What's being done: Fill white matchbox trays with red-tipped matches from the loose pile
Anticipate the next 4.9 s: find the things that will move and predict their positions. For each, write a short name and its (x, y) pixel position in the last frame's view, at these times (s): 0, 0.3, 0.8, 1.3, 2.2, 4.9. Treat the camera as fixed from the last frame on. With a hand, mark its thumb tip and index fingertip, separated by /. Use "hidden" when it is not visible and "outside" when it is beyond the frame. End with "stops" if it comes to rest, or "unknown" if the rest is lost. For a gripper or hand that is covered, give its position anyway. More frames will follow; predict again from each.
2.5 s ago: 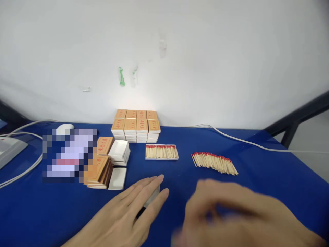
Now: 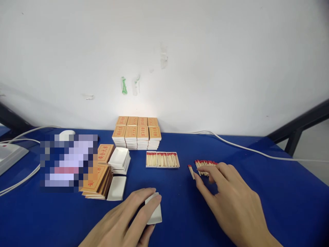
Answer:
small bunch of red-tipped matches: (192, 172) (192, 172) (187, 181) (186, 184) stops
small bunch of red-tipped matches: hidden hidden hidden hidden (194, 172) (192, 180)
left hand: (145, 217)/(158, 198) (145, 217)/(160, 196) (144, 219)/(160, 197) (148, 218)/(160, 197) (146, 219)/(160, 197) (188, 210)/(179, 223)
right hand: (200, 171)/(203, 172) (191, 170)/(201, 178) (189, 177)/(196, 187) (203, 167)/(207, 174) (198, 171)/(205, 181) (197, 178)/(203, 186)

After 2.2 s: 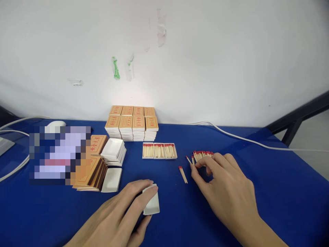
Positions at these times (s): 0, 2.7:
small bunch of red-tipped matches: (190, 163) (189, 170)
left hand: (141, 210)/(156, 188) (184, 203)/(174, 216)
right hand: (195, 162)/(201, 171) (193, 169)/(199, 177)

